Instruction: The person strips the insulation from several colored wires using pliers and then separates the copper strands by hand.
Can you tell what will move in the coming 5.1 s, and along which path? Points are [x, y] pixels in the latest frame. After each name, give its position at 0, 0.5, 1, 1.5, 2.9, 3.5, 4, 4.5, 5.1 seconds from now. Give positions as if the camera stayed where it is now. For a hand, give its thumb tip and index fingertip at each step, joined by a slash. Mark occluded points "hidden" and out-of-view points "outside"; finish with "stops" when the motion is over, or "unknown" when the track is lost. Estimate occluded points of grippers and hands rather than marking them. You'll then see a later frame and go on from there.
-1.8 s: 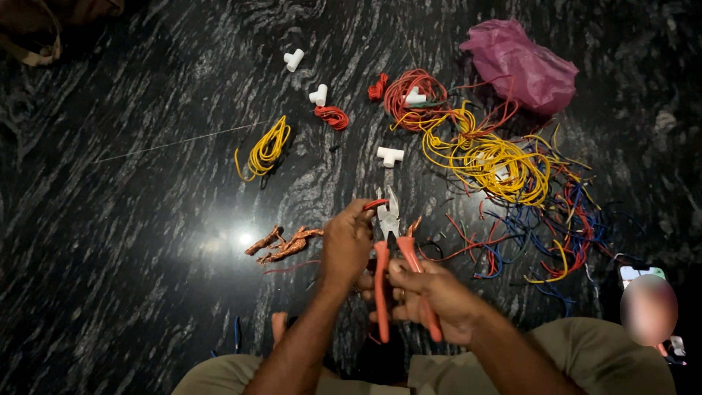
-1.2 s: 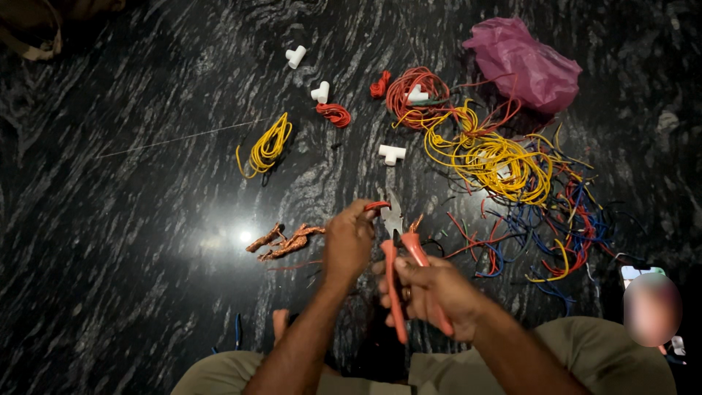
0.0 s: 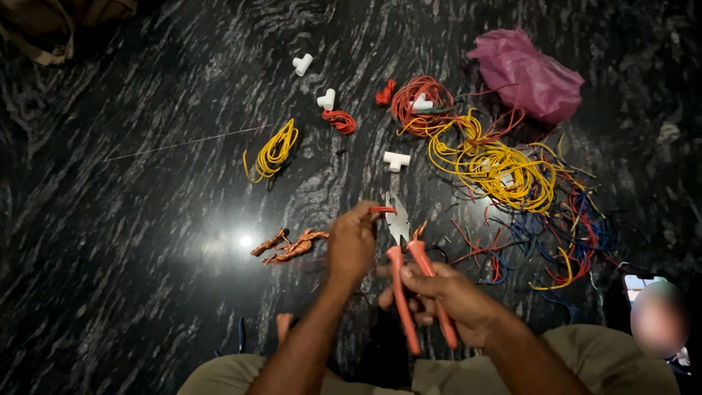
left hand: [367, 219]/[379, 211] [366, 228]/[380, 213] [369, 219]/[382, 214] [368, 226]/[383, 217] [378, 214]/[388, 214] [382, 211]/[389, 216] [386, 209]/[389, 211] [387, 212]/[391, 215] [374, 211]/[379, 211]
right hand: [406, 270]/[386, 268] [404, 275]/[390, 279] [401, 276]/[386, 287] [403, 276]/[389, 284] [402, 266]/[388, 269] [401, 265]/[388, 272] [402, 267]/[392, 265] [402, 268]/[391, 266] [401, 274]/[390, 276]

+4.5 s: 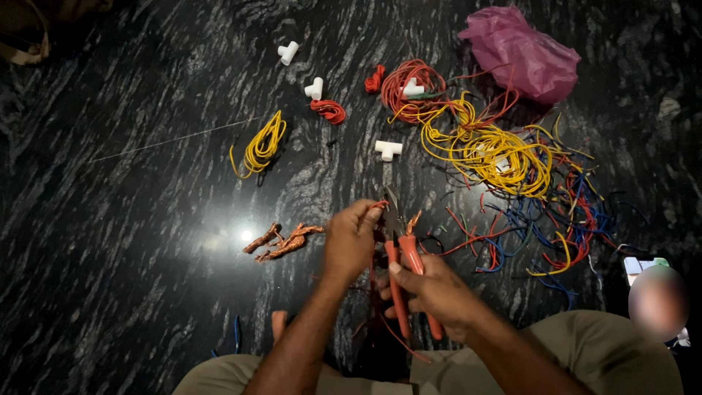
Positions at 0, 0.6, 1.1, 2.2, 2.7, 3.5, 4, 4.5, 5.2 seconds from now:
orange-handled pliers: [398, 240] [393, 249] [410, 242] [500, 208] [497, 221] [504, 222] stops
loose red wire: [377, 204] [368, 211] [374, 218] [358, 229] [345, 190] [345, 186] [343, 178] [360, 174] [390, 191]
small copper strand bundle: [412, 222] [412, 222] [412, 222] [412, 222] [412, 222] [412, 222] [412, 222] [412, 222] [422, 208]
left hand: [377, 208]/[381, 212] [365, 208]/[369, 208] [396, 222]/[387, 226] [341, 188]/[342, 187] [317, 182]/[319, 184] [304, 180]/[309, 180] [300, 180]/[306, 179] [326, 189]/[327, 183] [355, 202]/[350, 197]
right hand: [394, 266]/[383, 264] [392, 273]/[382, 274] [403, 270]/[406, 273] [498, 236]/[485, 219] [486, 258]/[520, 221] [410, 261]/[424, 262] [453, 213]/[451, 218] [437, 215]/[441, 211] [446, 218]/[445, 212]

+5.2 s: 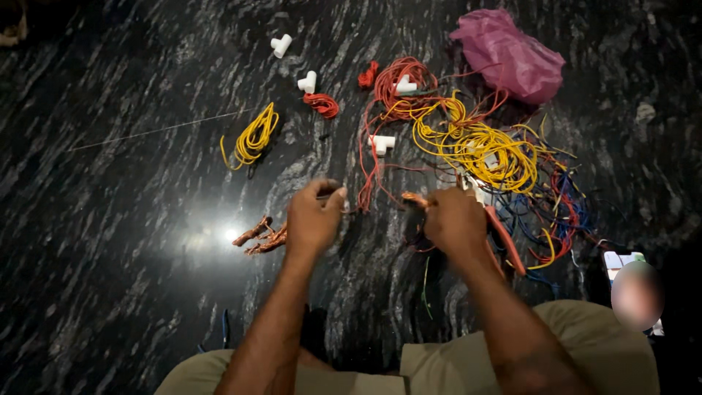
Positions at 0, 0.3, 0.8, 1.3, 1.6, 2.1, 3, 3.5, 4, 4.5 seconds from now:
loose red wire: [374, 176] [374, 176] [374, 176] [374, 176] [374, 176] [374, 176] [374, 176] [374, 176] [374, 176] [346, 209]
small copper strand bundle: [415, 199] [384, 192] hidden hidden hidden hidden hidden [291, 217] stops
smartphone: [634, 294] [634, 294] [634, 294] [657, 285] outside outside outside outside [685, 318] [685, 318]
left hand: [342, 191]/[336, 187] [376, 190]/[380, 196] [324, 187]/[287, 178] [339, 187]/[308, 180] [335, 185]/[308, 181] [340, 185]/[317, 183] [343, 187]/[318, 185] [349, 191]/[326, 186] [370, 226]/[361, 203] [333, 180]/[339, 173]
right hand: [431, 210]/[430, 203] [404, 204]/[410, 196] [620, 231]/[640, 236] [610, 293]/[664, 307] [673, 310]/outside outside outside [675, 302]/[697, 286] [395, 215]/[412, 200] [377, 292]/[375, 283]

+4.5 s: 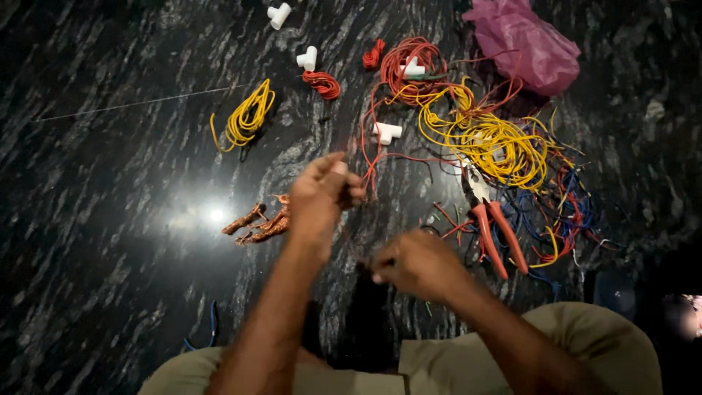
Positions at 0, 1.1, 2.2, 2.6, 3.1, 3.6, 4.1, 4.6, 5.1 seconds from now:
orange-handled pliers: [486, 207] [403, 229] [395, 223] stops
loose red wire: [351, 195] [358, 197] [364, 194] [370, 195] [373, 185] [376, 185] [376, 194] stops
left hand: [339, 164]/[344, 157] [350, 182]/[351, 192] [369, 199]/[368, 212] [371, 196]/[371, 209] [371, 188]/[375, 202] [375, 192]/[378, 203] [406, 232]/[374, 205] [388, 208]/[363, 215] [397, 212]/[364, 214]
right hand: [380, 281]/[377, 272] [405, 257]/[399, 259] [399, 249]/[400, 236] [405, 246]/[404, 235] [401, 244]/[402, 252] [402, 245]/[395, 239] [422, 245]/[411, 229] [402, 249]/[408, 254] [396, 247]/[390, 246]

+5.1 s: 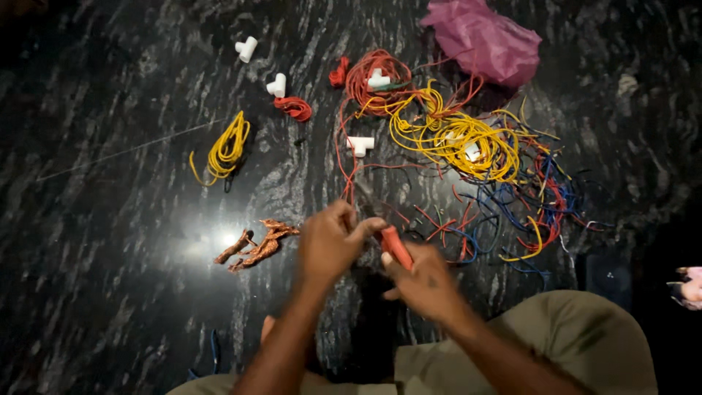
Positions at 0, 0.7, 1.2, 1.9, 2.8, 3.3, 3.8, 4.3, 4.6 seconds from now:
orange-handled pliers: [386, 230] [385, 228] [418, 217] [412, 219] [409, 224] [410, 227] [414, 230] [395, 237] [422, 214]
loose red wire: [360, 211] [361, 198] [350, 200] [350, 204] [350, 211] [354, 216] [357, 214] [352, 209] [354, 216]
left hand: [379, 222]/[348, 227] [353, 208]/[364, 211] [344, 206]/[340, 209] [346, 211]/[340, 210] [329, 217]/[340, 208] [330, 225]/[342, 212] [337, 223]/[342, 210] [367, 218]/[340, 222] [371, 211]/[346, 235]
right hand: [382, 256]/[378, 255] [388, 256]/[383, 266] [448, 245]/[430, 205] [446, 236]/[423, 211] [444, 240]/[415, 214] [444, 243]/[414, 222] [423, 252]/[429, 239] [391, 253]/[404, 264] [414, 213]/[408, 237]

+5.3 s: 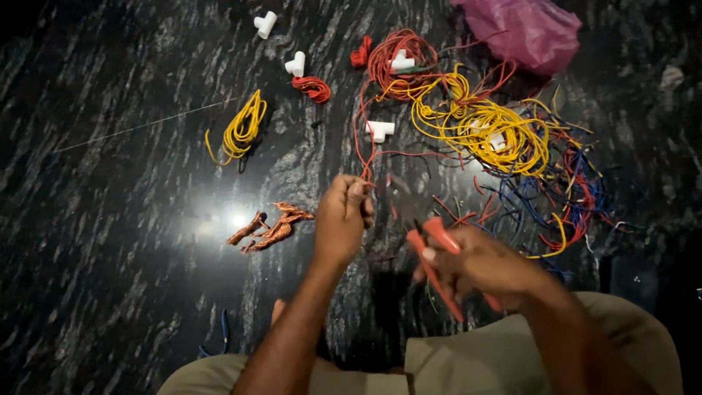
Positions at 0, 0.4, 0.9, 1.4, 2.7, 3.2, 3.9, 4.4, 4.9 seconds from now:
orange-handled pliers: [422, 229] [412, 224] [429, 207] [420, 218] [416, 228] [414, 218] [431, 199] [403, 214] [408, 207]
loose red wire: [367, 184] [382, 182] [395, 185] [400, 169] [393, 202] [398, 176] [414, 216] [325, 194] [365, 179]
left hand: [359, 181]/[368, 191] [369, 181]/[375, 192] [380, 189]/[380, 201] [385, 189]/[383, 208] [404, 219]/[376, 230] [385, 202]/[384, 207] [448, 260]/[451, 294] [332, 170]/[279, 134] [384, 181]/[366, 144]
right hand: [426, 251]/[426, 278] [414, 244]/[405, 266] [427, 225]/[430, 218] [422, 233]/[431, 235] [410, 245]/[409, 255] [415, 242]/[424, 242] [436, 217]/[431, 206] [400, 225]/[400, 216] [417, 222]/[410, 211]

